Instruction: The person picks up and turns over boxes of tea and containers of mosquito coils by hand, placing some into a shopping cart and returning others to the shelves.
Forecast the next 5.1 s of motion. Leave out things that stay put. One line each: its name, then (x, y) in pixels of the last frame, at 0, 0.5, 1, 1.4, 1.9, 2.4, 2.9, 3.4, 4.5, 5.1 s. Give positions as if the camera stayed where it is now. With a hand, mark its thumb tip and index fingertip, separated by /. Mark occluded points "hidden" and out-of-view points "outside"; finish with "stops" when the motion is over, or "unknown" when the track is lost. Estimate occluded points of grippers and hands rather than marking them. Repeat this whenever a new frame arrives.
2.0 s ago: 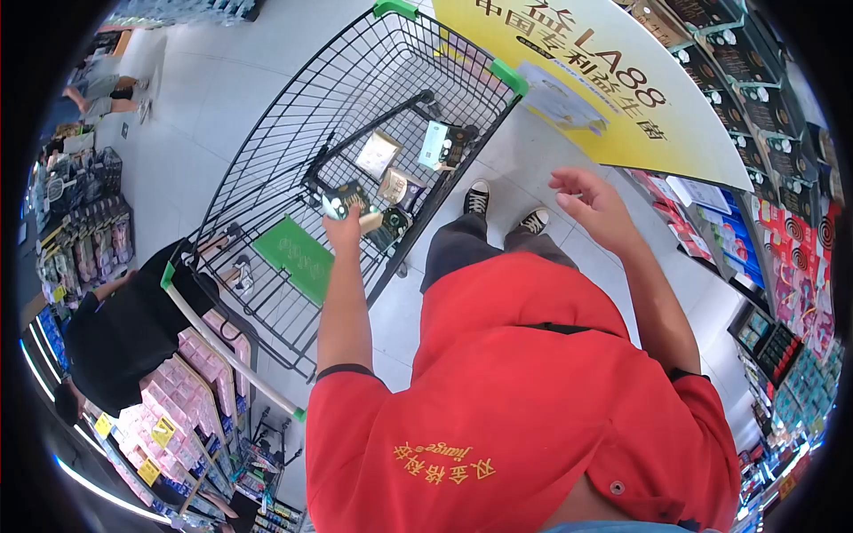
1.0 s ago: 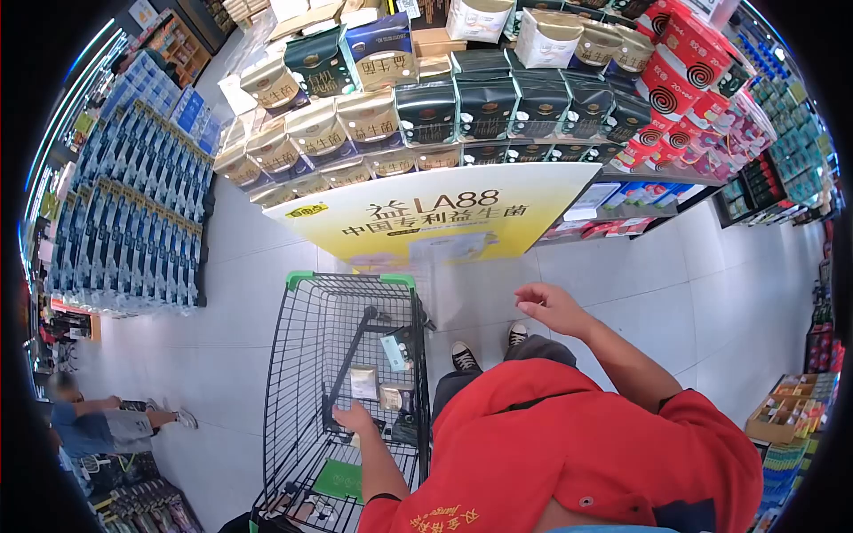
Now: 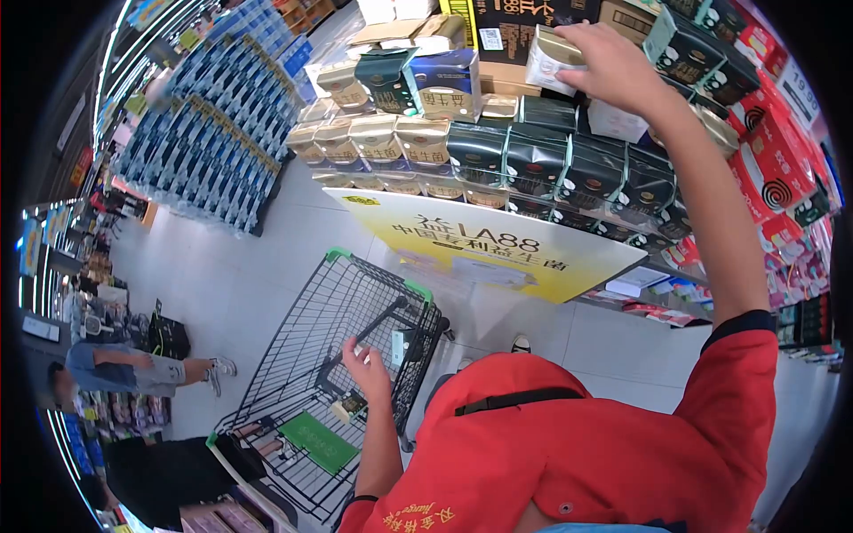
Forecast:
white pack with gold top: (557, 61) (556, 61) (533, 12) (470, 341) (373, 442) (382, 467) (418, 463) (451, 456) (358, 383) (372, 369)
left hand: (372, 351)/(351, 339) (392, 382)/(371, 375) (410, 381)/(387, 371) (465, 435)/(406, 362) (383, 481)/(346, 458) (357, 492)/(381, 477) (406, 481)/(436, 467) (436, 477)/(470, 458) (369, 471)/(347, 465) (370, 464)/(362, 461)
right hand: (566, 69)/(559, 31) (575, 68)/(561, 33) (570, 26)/outside (502, 387)/(448, 335) (390, 473)/(349, 434) (359, 468)/(355, 456) (409, 452)/(409, 450) (463, 439)/(446, 431) (361, 392)/(371, 384) (367, 371)/(378, 350)

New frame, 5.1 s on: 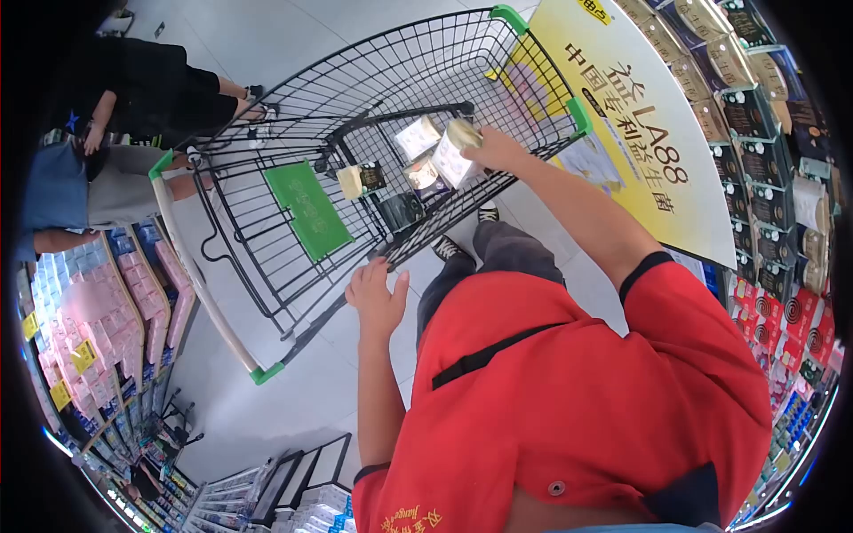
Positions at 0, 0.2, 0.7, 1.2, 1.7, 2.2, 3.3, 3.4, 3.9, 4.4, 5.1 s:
black wire shopping cart with green trim: (373, 171) (373, 171) (383, 140) (389, 135) (404, 148) (433, 187) (491, 317) (497, 327) (529, 387) (575, 403) (603, 407)
white pack with gold top: (457, 155) (457, 159) (580, 385) stops
left hand: (405, 276)/(389, 267) (401, 279)/(386, 266) (383, 269)/(371, 261) (360, 258)/(348, 254) (335, 264)/(328, 241) (226, 212)/(200, 173) (306, 247)/(310, 203) (326, 261)/(332, 222) (411, 369)/(422, 324) (423, 348)/(446, 321) (370, 175)/(368, 176)
right hand: (463, 154)/(481, 139) (461, 162)/(471, 149) (500, 170)/(504, 174) (500, 196)/(503, 200) (500, 240)/(501, 241) (501, 301)/(502, 302) (518, 375)/(526, 363) (479, 367)/(489, 350) (439, 258)/(510, 265) (552, 316)/(598, 333) (594, 376)/(615, 385)

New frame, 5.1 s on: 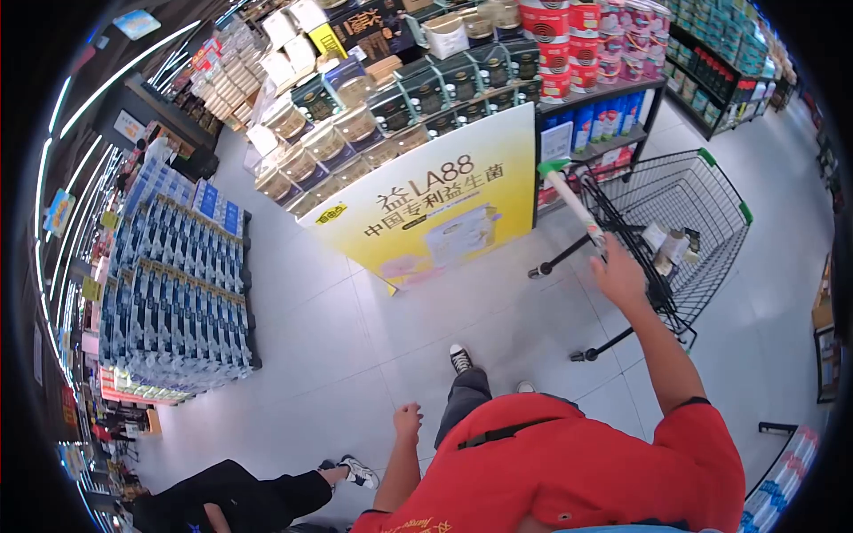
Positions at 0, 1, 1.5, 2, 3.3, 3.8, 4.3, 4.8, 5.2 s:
black wire shopping cart with green trim: (653, 240) (638, 242) (631, 245) stops
gold and navy pack: (287, 121) (290, 116) (292, 137) (437, 167) (592, 198) (617, 286) (618, 286) (613, 272) (613, 272)
left hand: (415, 402)/(417, 404) (290, 128)/(278, 104) (287, 151)/(274, 132) (419, 168)/(428, 157) (499, 184)/(501, 191) (443, 211)/(445, 216) (358, 186)/(353, 179) (321, 101)/(309, 78) (318, 108)/(306, 84)
right hand: (595, 262)/(610, 238) (577, 239)/(594, 265) (576, 269)/(590, 294) (525, 216)/(539, 181) (608, 196)/(608, 197) (628, 285)/(633, 289) (621, 288)/(630, 294) (643, 239)/(644, 241) (633, 233)/(632, 233)

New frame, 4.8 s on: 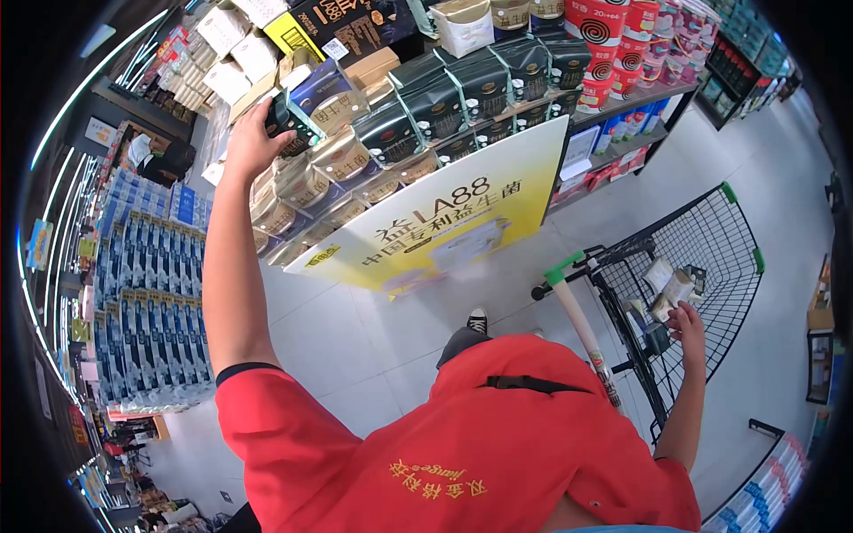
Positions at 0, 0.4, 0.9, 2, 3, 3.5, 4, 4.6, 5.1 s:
dark green pack with gold top: (292, 124) (294, 126) (366, 181) (599, 257) (650, 313) (655, 302) stops
blue and gold pack: (329, 99) (329, 99) (329, 99) (329, 99) (329, 99) (327, 95) (333, 78) (538, 216) (561, 257)
left hand: (289, 134)/(268, 99) (287, 142)/(266, 106) (364, 214)/(318, 166) (613, 257)/(618, 213) (429, 222)/(419, 188) (334, 91)/(318, 55) (330, 97)/(309, 68) (518, 235)/(516, 181) (558, 194)/(575, 192)
right hand: (680, 310)/(678, 304) (676, 317)/(672, 308) (638, 282)/(645, 248) (643, 261)/(613, 254) (660, 312)/(649, 315) (684, 300)/(681, 297) (680, 326)/(677, 316) (560, 255)/(598, 195) (605, 256)/(584, 248)

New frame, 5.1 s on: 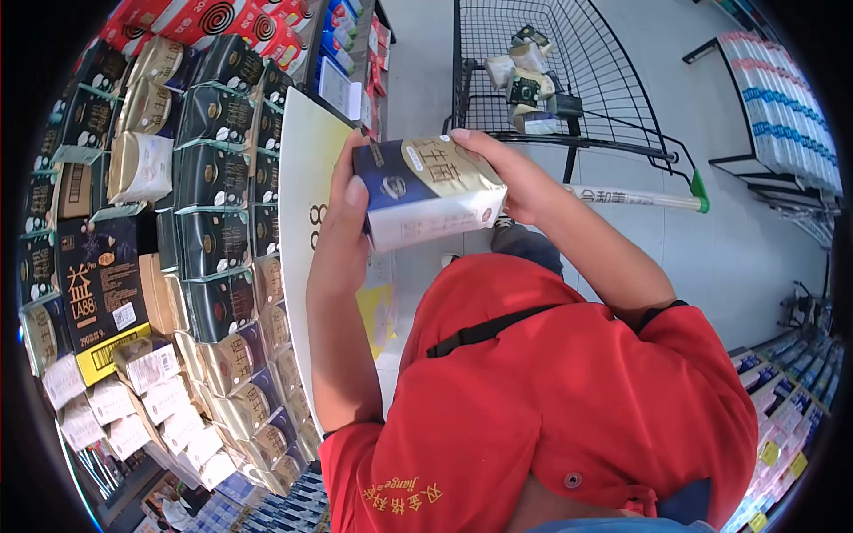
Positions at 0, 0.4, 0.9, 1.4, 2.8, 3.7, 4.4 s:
black wire shopping cart with green trim: (549, 91) (549, 91) (549, 91) (553, 63) (569, 17) outside outside
blue and gold pack: (429, 189) (455, 181) (567, 84) outside stops
left hand: (346, 173)/(361, 137) (391, 140)/(402, 122) (494, 192)/(485, 157) (510, 181)/(492, 150) (520, 78)/(489, 72) (446, 16)/(439, 7) unknown
right hand: (456, 138)/(432, 154) (496, 126)/(462, 145) (598, 69)/(581, 78) (578, 72)/(574, 82) (568, 74)/(581, 87) outside/(535, 7) outside

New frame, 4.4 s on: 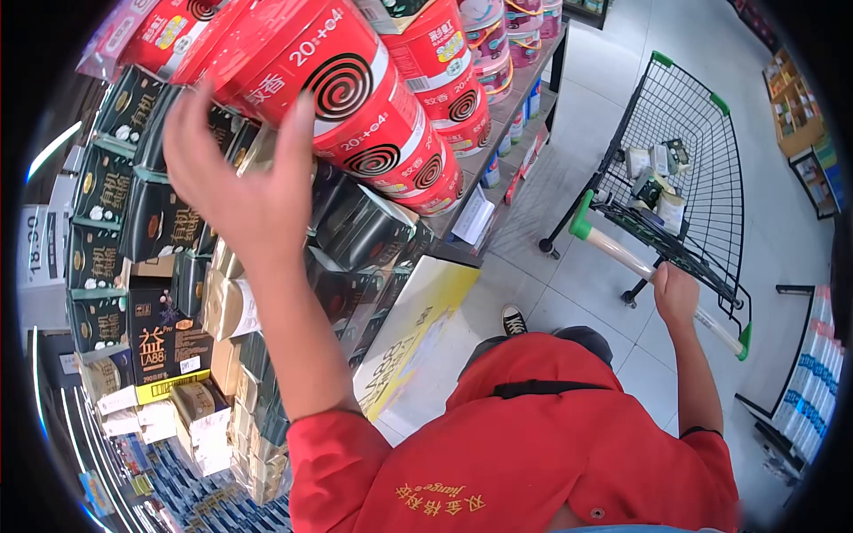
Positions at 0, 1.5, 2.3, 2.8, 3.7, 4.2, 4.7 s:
black wire shopping cart with green trim: (664, 193) (698, 200) (698, 200) (698, 200) (697, 198) (710, 207) (687, 169)
red mosquito coil tub: (304, 67) (615, 181) (673, 213) (697, 231) (744, 183) (699, 209) (680, 227)
left hand: (316, 105)/(225, 78) (579, 167)/(596, 134) (685, 249)/(700, 188) (708, 272)/(714, 189) (659, 260)/(649, 263) (647, 257)/(640, 261) (645, 254)/(638, 257)
right hand: (663, 264)/(663, 279) (726, 189)/(669, 172) (730, 224)/(687, 208) (733, 235)/(690, 218) (775, 191)/(751, 189) (706, 199)/(708, 209) (686, 222)/(690, 219)

